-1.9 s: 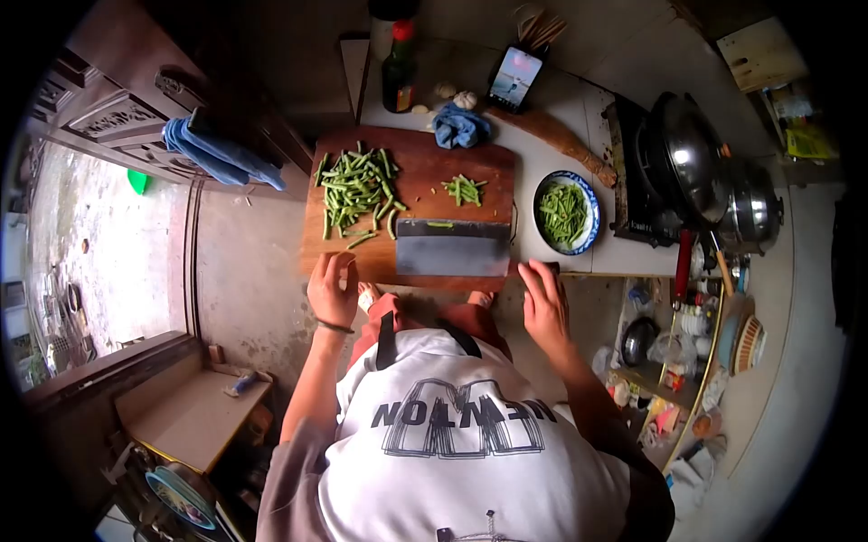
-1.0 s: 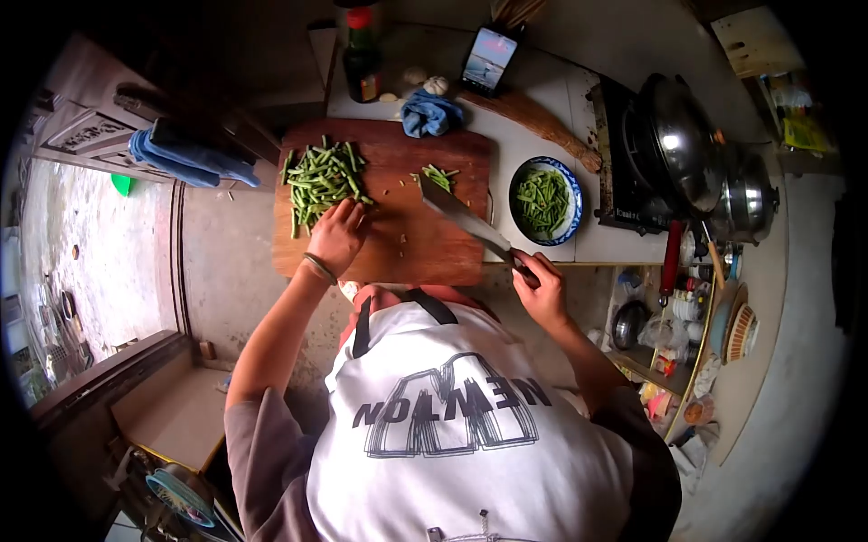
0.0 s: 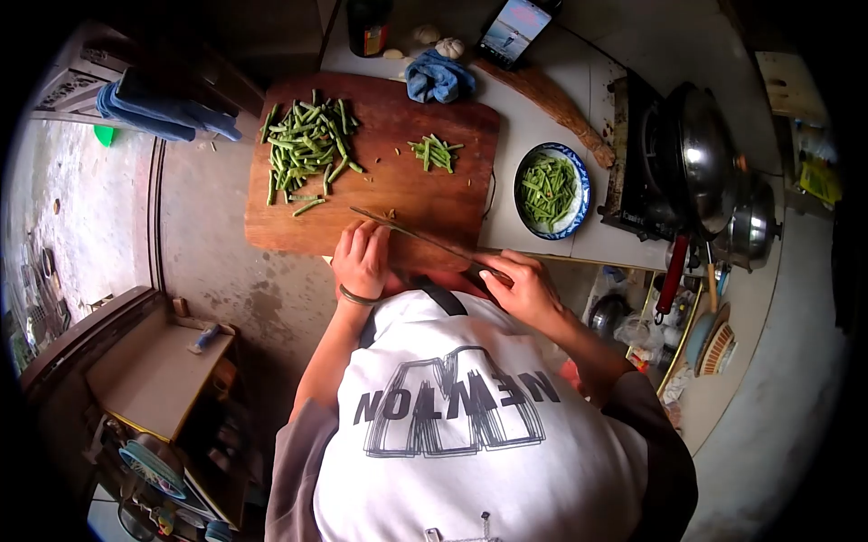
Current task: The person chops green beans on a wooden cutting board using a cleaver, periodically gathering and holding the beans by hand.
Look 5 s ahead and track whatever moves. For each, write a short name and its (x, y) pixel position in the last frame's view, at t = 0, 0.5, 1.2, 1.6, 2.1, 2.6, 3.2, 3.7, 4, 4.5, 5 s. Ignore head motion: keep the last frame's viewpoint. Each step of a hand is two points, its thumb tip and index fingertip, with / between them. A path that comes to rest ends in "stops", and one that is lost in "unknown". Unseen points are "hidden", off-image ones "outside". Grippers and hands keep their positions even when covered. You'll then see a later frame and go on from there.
steel cleaver: (427, 240) (427, 235) (431, 233) (422, 234) (431, 235) (432, 228) (429, 231) (430, 227) (423, 230) (430, 241) (445, 215)
left hand: (379, 237)/(385, 227) (378, 231)/(384, 219) (381, 225)/(383, 217) (380, 226)/(383, 217) (377, 226)/(381, 219) (379, 224)/(382, 217) (366, 223)/(366, 213) (365, 214)/(364, 203) (365, 215)/(363, 206) (301, 225)/(294, 213) (367, 222)/(372, 202)
right hand: (486, 273)/(479, 255) (486, 265)/(479, 247) (492, 267)/(485, 250) (477, 259)/(471, 247) (492, 261)/(487, 252) (474, 255)/(479, 254) (487, 261)/(488, 254) (489, 251)/(490, 244) (476, 250)/(479, 247) (487, 265)/(487, 259) (493, 258)/(498, 255)

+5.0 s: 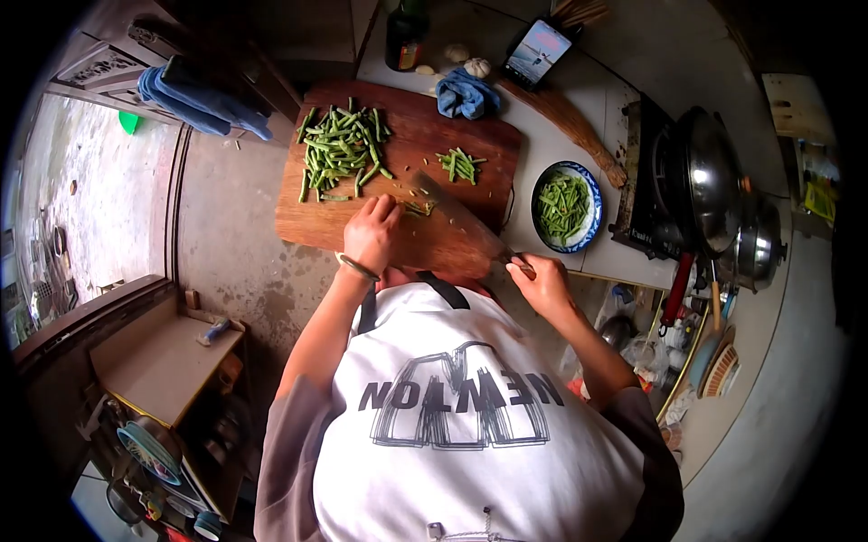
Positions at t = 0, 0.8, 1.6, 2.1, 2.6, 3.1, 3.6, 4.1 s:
steel cleaver: (467, 224) (468, 226) (453, 239) (456, 239) (456, 235) (454, 232) (441, 230) (449, 232)
green bean piece: hidden (385, 149) (409, 218) stops
left hand: (393, 226)/(399, 207) (387, 177)/(388, 168) (403, 232)/(410, 222) (402, 231)/(412, 218) (401, 230)/(412, 218) (401, 233)/(411, 217) (402, 232)/(411, 218) (398, 226)/(405, 213)
right hand: (510, 265)/(514, 263) (512, 272)/(517, 271) (499, 274)/(504, 269) (507, 273)/(511, 267) (510, 264)/(516, 262) (504, 258)/(510, 257) (485, 256)/(491, 256) (501, 262)/(511, 263)

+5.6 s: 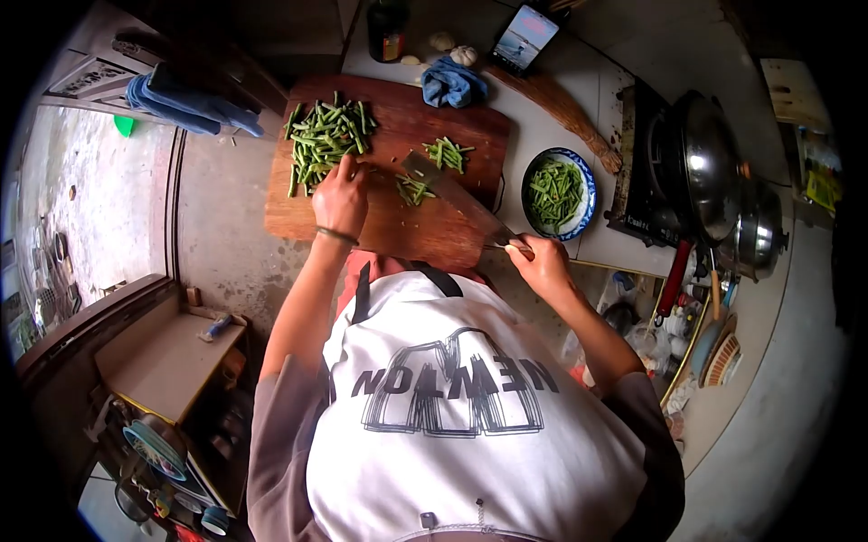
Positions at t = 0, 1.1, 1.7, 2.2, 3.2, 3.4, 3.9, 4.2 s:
steel cleaver: (461, 202) (437, 222) (426, 211) (437, 210) (432, 208) (434, 227) (441, 241) (462, 216)
green bean piece: (355, 164) (396, 205) (397, 204) (397, 208) (389, 202) hidden hidden hidden
left hand: (358, 181)/(360, 169) (386, 217)/(393, 205) (382, 217)/(391, 204) (383, 217)/(390, 204) (378, 217)/(384, 205) (341, 196)/(343, 186) (362, 116)/(369, 110) (371, 140)/(379, 130)
right hand: (507, 246)/(517, 251) (495, 249)/(505, 250) (477, 233)/(484, 232) (495, 239)/(504, 238) (488, 246)/(500, 249) (489, 257)/(500, 260) (493, 273)/(501, 271) (507, 260)/(516, 263)

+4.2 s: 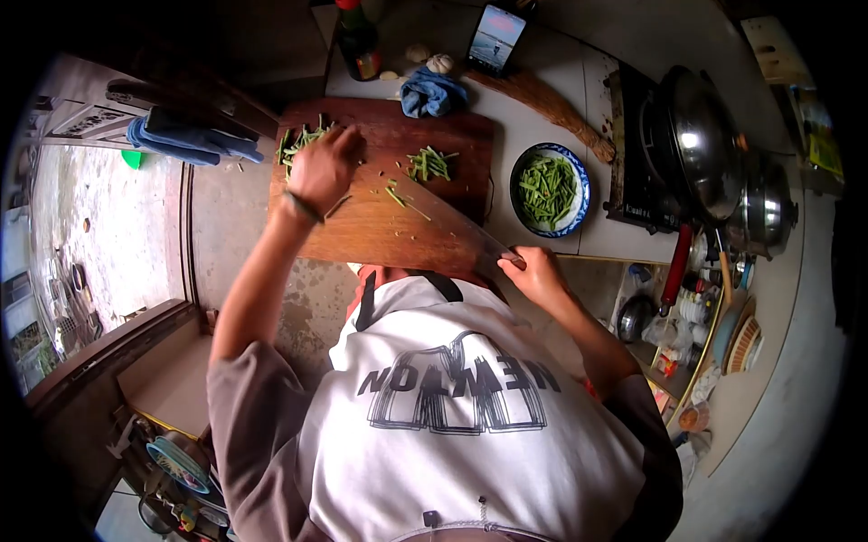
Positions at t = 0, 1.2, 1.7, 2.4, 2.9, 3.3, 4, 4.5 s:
steel cleaver: (452, 222) (424, 234) (411, 228) (419, 225) (421, 233) (429, 216) (441, 227) (450, 217)
green bean piece: (355, 135) (389, 224) (388, 224) (385, 220) (388, 223) (388, 222) hidden hidden
green bean piece: hidden hidden hidden hidden hidden hidden (353, 138) (379, 174)
left hand: (352, 158)/(358, 148) (376, 230)/(379, 222) (374, 230)/(377, 220) (372, 230)/(375, 218) (373, 229)/(375, 216) (373, 230)/(377, 218) (346, 154)/(354, 145) (368, 177)/(372, 167)
right hand: (499, 262)/(510, 264) (482, 254)/(490, 252) (460, 247)/(469, 247) (475, 252)/(489, 255) (471, 256)/(479, 255) (476, 255)/(486, 257) (494, 259)/(502, 259) (500, 256)/(509, 258)

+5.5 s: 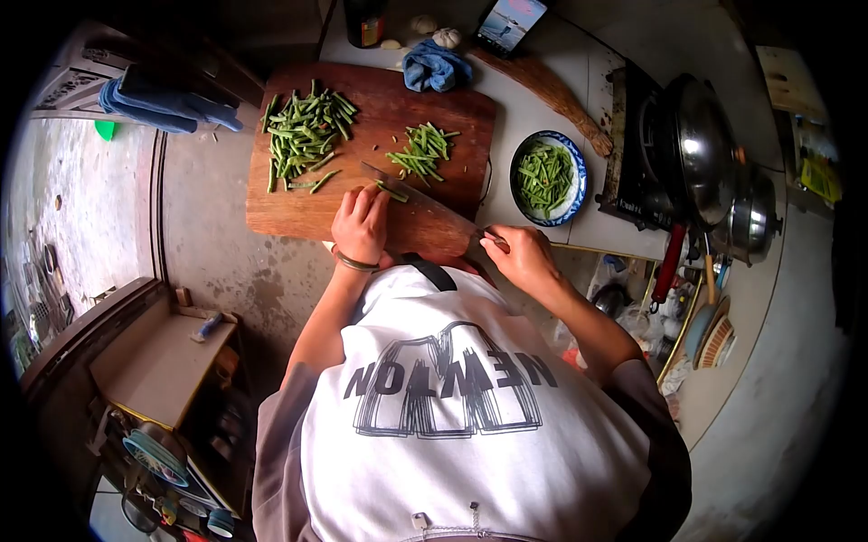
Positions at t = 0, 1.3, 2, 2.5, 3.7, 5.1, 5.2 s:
steel cleaver: (430, 206) (419, 201) (421, 204) (429, 202) (443, 187) (426, 207) (426, 207)
left hand: (379, 205)/(387, 193) (377, 206)/(386, 193) (379, 206)/(388, 192) (378, 208)/(387, 192) (312, 162)/(310, 152) (376, 207)/(384, 193) (375, 207)/(383, 193)
right hand: (484, 240)/(494, 241) (468, 230)/(479, 232) (477, 242)/(488, 245) (489, 230)/(498, 231) (502, 230)/(512, 234) (482, 243)/(492, 244) (481, 243)/(490, 243)

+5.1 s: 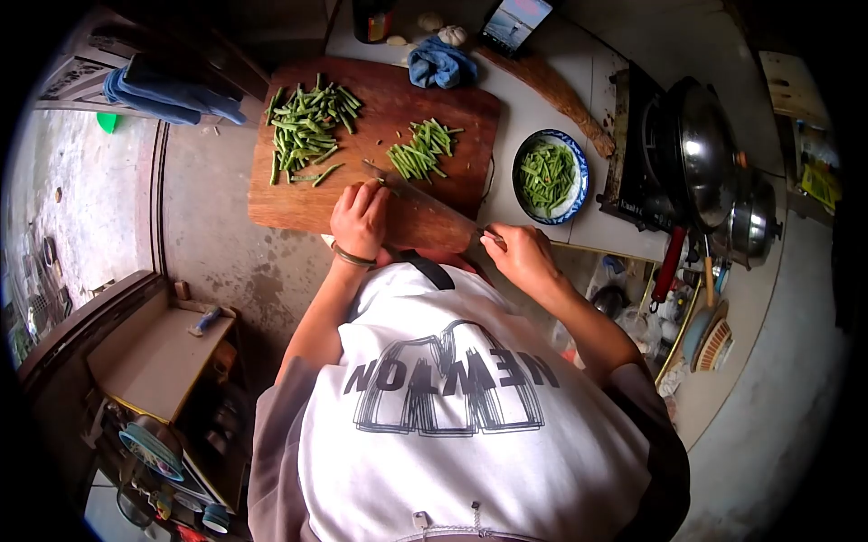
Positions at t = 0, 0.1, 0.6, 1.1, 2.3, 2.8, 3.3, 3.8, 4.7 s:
steel cleaver: (429, 202) (428, 202) (430, 201) (415, 206) (432, 194) (448, 179) (454, 198) (452, 192) (434, 199)
green bean piece: hidden hidden hidden hidden hidden hidden (357, 97) (383, 178) (390, 182)
left hand: (378, 201)/(387, 188) (378, 201)/(386, 188) (377, 200)/(386, 187) (378, 199)/(384, 188) (380, 186)/(386, 176) (368, 183)/(377, 173) (345, 129)/(353, 117) (389, 206)/(397, 186) (386, 204)/(388, 186)

